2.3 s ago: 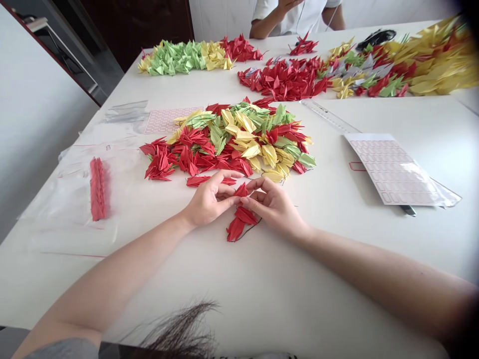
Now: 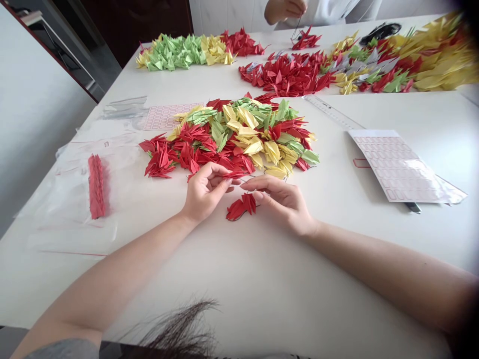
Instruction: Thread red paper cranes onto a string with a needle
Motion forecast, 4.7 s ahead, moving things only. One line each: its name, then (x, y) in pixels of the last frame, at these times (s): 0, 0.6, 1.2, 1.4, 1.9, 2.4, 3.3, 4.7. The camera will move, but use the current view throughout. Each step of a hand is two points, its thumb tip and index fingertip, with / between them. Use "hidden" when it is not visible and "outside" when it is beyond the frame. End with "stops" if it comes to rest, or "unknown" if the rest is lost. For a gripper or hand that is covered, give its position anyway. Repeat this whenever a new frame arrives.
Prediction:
red paper crane: (233, 176) (231, 174) (246, 195) (243, 192) (240, 185) (241, 186) (240, 195) (244, 190)
black string with red paper cranes: (242, 206) (250, 192) (255, 198) (254, 199) (259, 201) (262, 198) (254, 208) (254, 208)
left hand: (238, 178)/(229, 177) (233, 176)/(224, 174) (250, 201)/(240, 193) (253, 203)/(249, 194) (248, 189)/(244, 196) (249, 191)/(243, 192) (250, 195)/(238, 207) (248, 195)/(239, 195)
right hand: (254, 192)/(242, 189) (271, 178)/(260, 183) (250, 198)/(258, 199) (255, 196)/(256, 199) (278, 183)/(270, 181) (269, 177)/(263, 175) (246, 191)/(249, 195) (246, 190)/(248, 194)

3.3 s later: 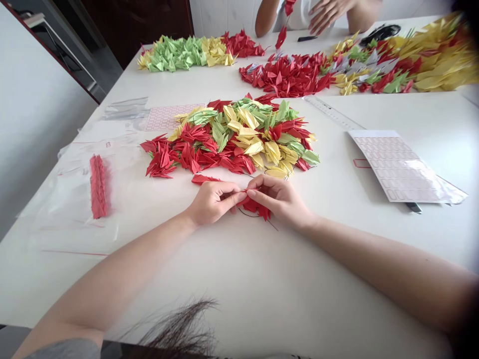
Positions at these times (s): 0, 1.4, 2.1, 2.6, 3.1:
red paper crane: (241, 194) (244, 190) (245, 192) (246, 184) (259, 170)
left hand: (250, 195)/(238, 206) (249, 195)/(240, 195) (242, 189)/(241, 197) (236, 183)/(241, 184) (227, 183)/(234, 175)
right hand: (247, 190)/(250, 195) (246, 190)/(248, 193) (249, 185)/(252, 196) (248, 186)/(248, 191) (263, 173)/(266, 181)

